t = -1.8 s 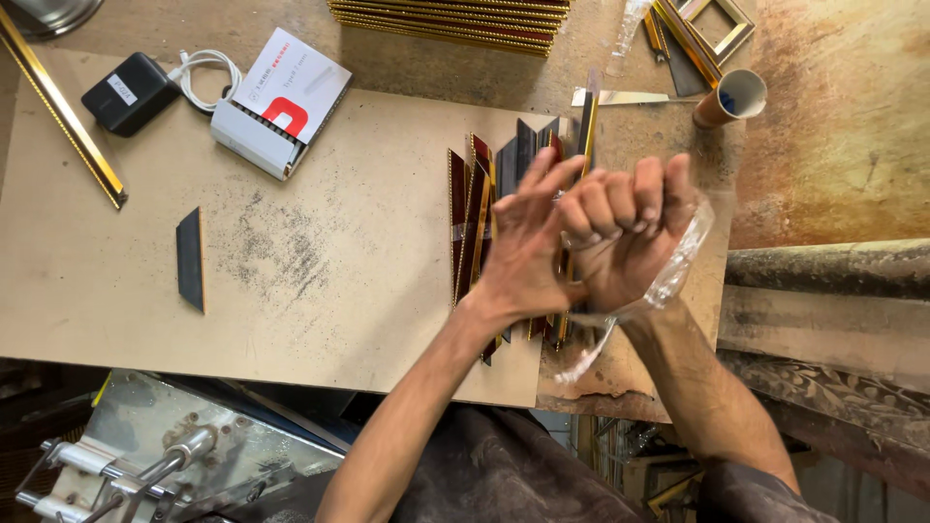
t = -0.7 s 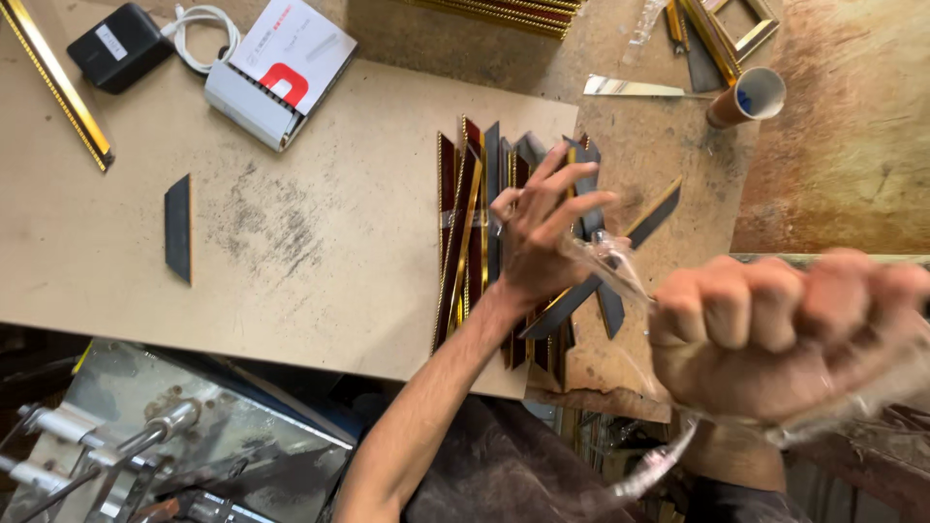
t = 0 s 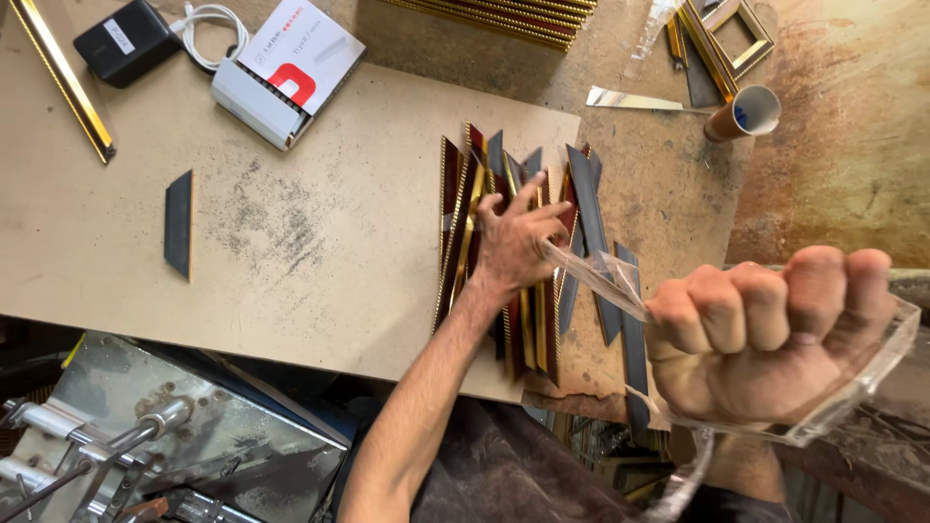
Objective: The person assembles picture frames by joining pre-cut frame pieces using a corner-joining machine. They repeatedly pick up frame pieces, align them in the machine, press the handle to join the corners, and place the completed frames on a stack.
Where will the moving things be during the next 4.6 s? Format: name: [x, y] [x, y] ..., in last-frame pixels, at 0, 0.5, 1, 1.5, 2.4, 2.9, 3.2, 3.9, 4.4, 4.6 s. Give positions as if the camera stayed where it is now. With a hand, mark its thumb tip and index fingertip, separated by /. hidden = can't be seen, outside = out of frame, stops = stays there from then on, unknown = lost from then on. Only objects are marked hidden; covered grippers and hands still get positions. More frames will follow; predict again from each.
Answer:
clear plastic tape: [712, 363] [754, 300] [828, 338] [486, 353] hidden hidden hidden hidden hidden hidden
bundle of long frame pieces: [501, 254] [495, 254] [487, 242] [487, 242] [487, 242] [510, 249] [574, 249] [566, 264] stops
long red and gold frame piece: [632, 337] [632, 337] [632, 337] [632, 331] [632, 328] [625, 259] [611, 245] [542, 225] [293, 467] [279, 442]
short red and gold frame piece: [179, 225] [179, 225] [179, 225] [179, 225] [179, 225] [179, 225] [179, 225] [212, 288] outside [180, 510]
left hand: [573, 247]/[561, 244] [561, 240]/[546, 236] [567, 256]/[553, 207] [397, 426]/[419, 414] outside [493, 244]/[440, 207] [561, 260]/[513, 225] [228, 320]/[217, 311] outside [225, 517]/[199, 522]
right hand: [887, 266]/[810, 345] outside outside [546, 305]/[503, 292] [618, 323]/[655, 296] [618, 272]/[630, 244] [605, 260]/[611, 240] [560, 270]/[559, 231] [315, 464]/[282, 459] [282, 438]/[258, 436]

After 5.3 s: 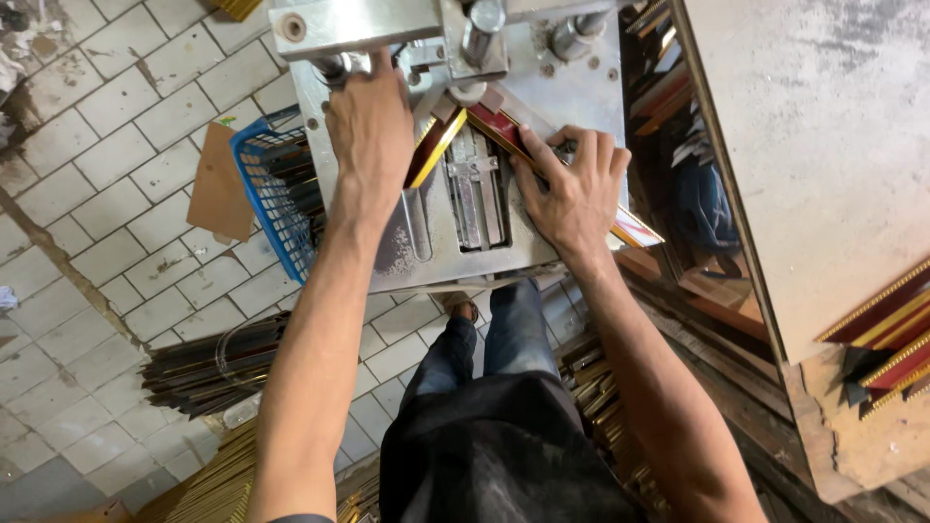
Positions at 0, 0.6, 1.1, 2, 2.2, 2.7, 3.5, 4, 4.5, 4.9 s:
small strip of V-nails: hidden [426, 217] [486, 258] hidden hidden hidden hidden hidden hidden hidden
left hand: [401, 78]/[376, 36] [417, 220]/[432, 212] [484, 266]/[489, 250] [480, 218]/[465, 198] [474, 220]/[463, 201] [471, 224]/[465, 202] [428, 184]/[414, 156] [434, 177]/[417, 148] stops
right hand: [516, 160]/[525, 126] [490, 227]/[497, 193] [496, 276]/[501, 254] [484, 194]/[491, 182] [481, 190]/[481, 171] [478, 178]/[474, 150] [523, 164]/[526, 129] [521, 160]/[527, 131] [525, 164]/[525, 133] [522, 156]/[524, 119]

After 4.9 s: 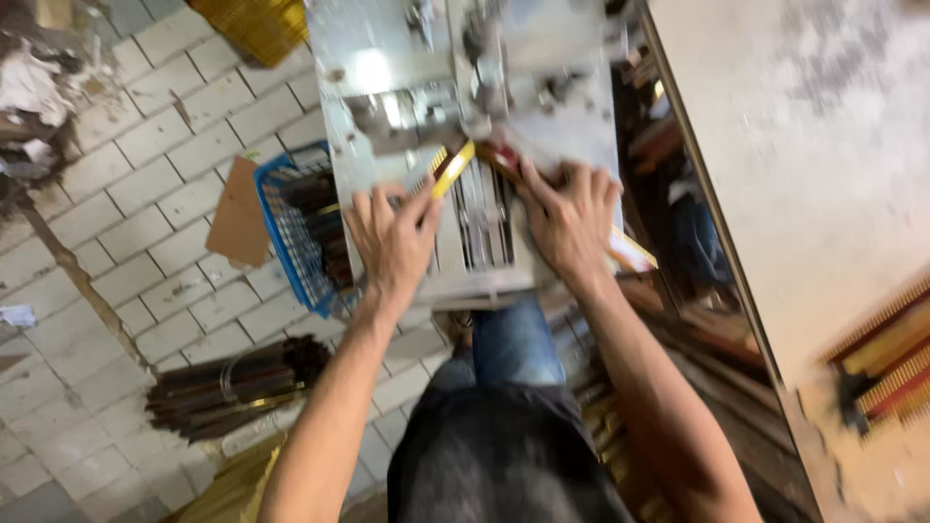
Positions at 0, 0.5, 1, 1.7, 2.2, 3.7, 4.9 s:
long red and gold frame piece: [564, 206] [688, 198] [849, 179] stops
short red and gold frame piece: [448, 170] [590, 138] [864, 39] stops
bunch of short frame pieces: [334, 257] [334, 257] [334, 257] [334, 257] [334, 257] [354, 263] [326, 266]
left hand: [440, 203]/[429, 181] [402, 341]/[391, 320] [389, 440]/[371, 432] [310, 360]/[327, 354] [313, 263]/[335, 284] [348, 261]/[369, 280] [318, 274]/[321, 268]
right hand: [520, 188]/[522, 155] [728, 284]/[727, 264] [702, 229]/[700, 217] [307, 312]/[305, 278] [305, 242]/[284, 197] [364, 272]/[352, 242] [342, 281]/[338, 249]

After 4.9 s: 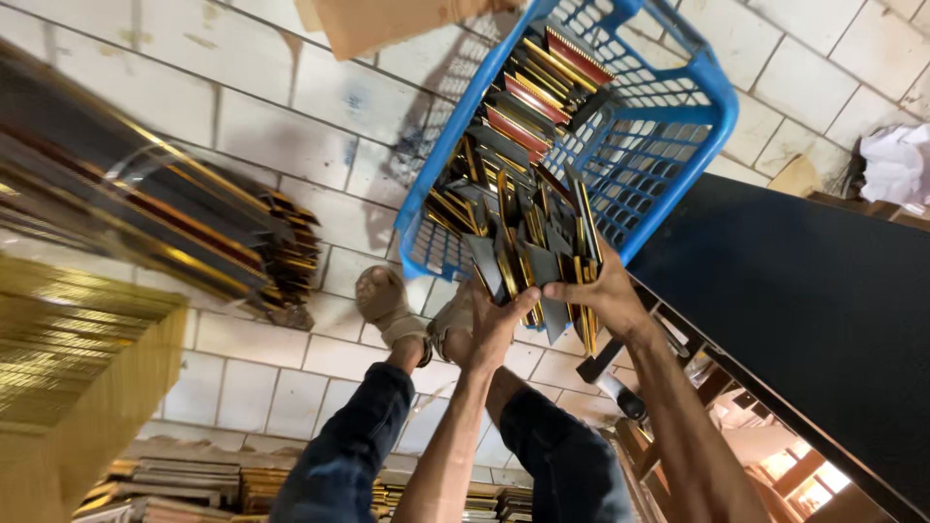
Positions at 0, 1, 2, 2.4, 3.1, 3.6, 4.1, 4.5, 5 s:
bunch of short frame pieces: [535, 247] outside outside outside outside outside outside outside outside
left hand: [547, 276]/[528, 244] outside outside outside outside outside outside outside outside
right hand: [537, 297]/[554, 225] outside outside outside outside outside outside outside outside

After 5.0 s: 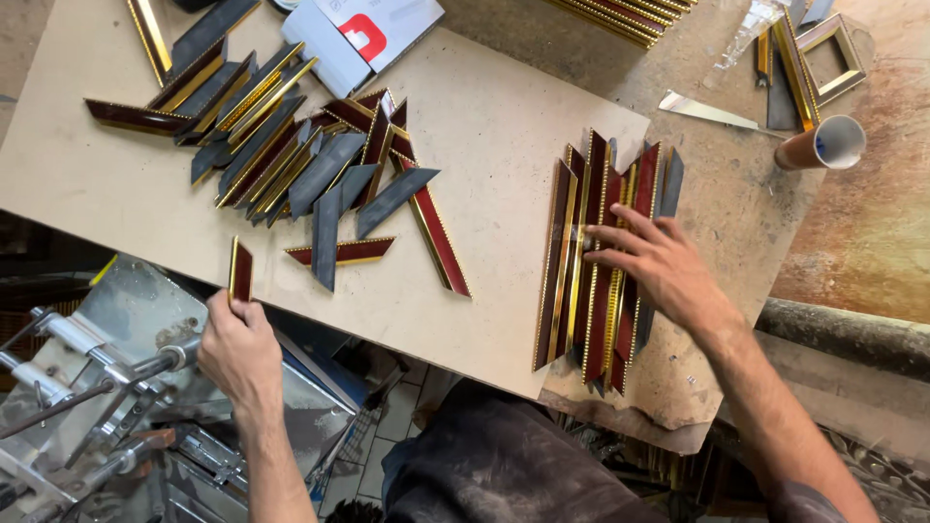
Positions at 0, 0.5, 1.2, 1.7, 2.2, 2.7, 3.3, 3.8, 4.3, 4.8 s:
long red and gold frame piece: [426, 208] [426, 208] [426, 208] [426, 208] [426, 208] [426, 208] [489, 155] [431, 290] [327, 487] [293, 478]
short red and gold frame piece: [356, 108] hidden hidden hidden hidden hidden [415, 72] [422, 148] [277, 369] [241, 371]
short red and gold frame piece: [240, 273] [291, 429] [191, 427] [195, 432] [189, 434] outside [336, 414] [285, 488] outside outside
long red and gold frame piece: hidden [618, 154] [289, 377] [278, 391] [280, 391] [331, 475] [403, 288] [414, 393] outside [207, 482]
left hand: [243, 304]/[236, 302] [293, 440]/[269, 431] [218, 447]/[186, 449] [223, 448]/[191, 446] [212, 451]/[184, 447] [323, 466]/[310, 441] [376, 315]/[355, 295] [358, 397]/[344, 386] outside [223, 447]/[191, 445]
right hand: [635, 263]/[590, 248] [624, 233]/[631, 187] [299, 394]/[279, 386] [260, 399]/[235, 388] [248, 399]/[220, 390] [369, 460]/[347, 431] [488, 193]/[500, 175] [399, 343]/[399, 331] [289, 388]/[296, 364] [262, 386]/[250, 368]

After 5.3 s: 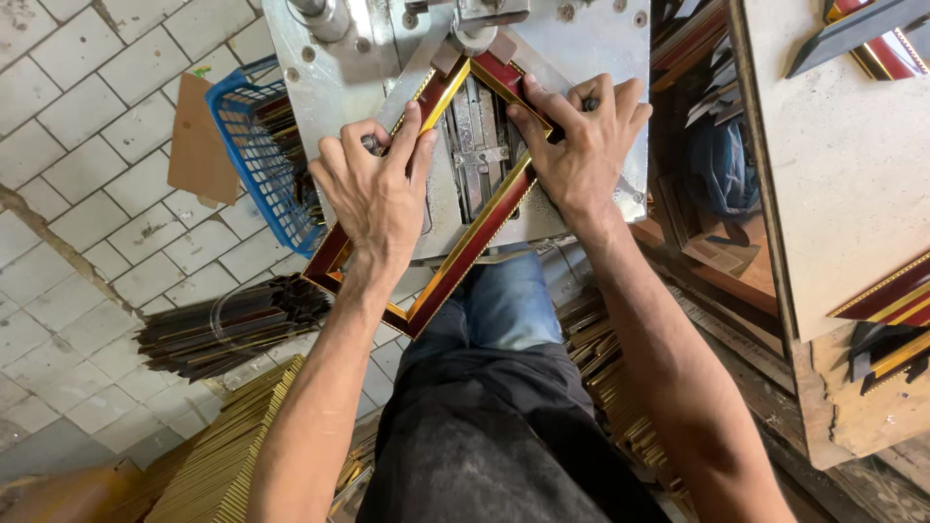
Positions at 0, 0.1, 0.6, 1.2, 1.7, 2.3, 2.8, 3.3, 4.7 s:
long red and gold frame piece: [477, 240] [477, 238] [484, 220] [136, 264] [400, 206] [381, 171] [379, 168] [379, 153] hidden
short red and gold frame piece: [511, 90] [513, 92] [526, 73] outside [370, 331] [361, 300] [358, 301] [359, 308] hidden
short red and gold frame piece: [357, 304] [360, 303] [352, 281] [338, 334] [529, 127] [514, 89] [516, 93] [489, 98] hidden
long red and gold frame piece: [387, 171] [388, 171] [393, 141] [114, 436] [493, 267] [481, 234] [476, 230] [444, 254] hidden
short red and gold frame piece: [850, 36] [850, 36] [850, 36] [850, 36] [850, 36] [850, 36] [850, 36] [850, 36] [654, 168]
left hand: [433, 141]/[414, 112] [434, 143]/[415, 115] [405, 189]/[356, 176] outside [482, 145]/[448, 103] [432, 145]/[415, 112] [433, 135]/[417, 106] [361, 216]/[308, 213] [635, 185]/[622, 162]
right hand: [510, 111]/[530, 88] [511, 113]/[535, 98] [530, 109]/[555, 50] [530, 134]/[549, 66] [532, 166]/[538, 100] [516, 119]/[532, 93] [515, 114]/[542, 105] [501, 145]/[500, 109] [901, 311]/outside

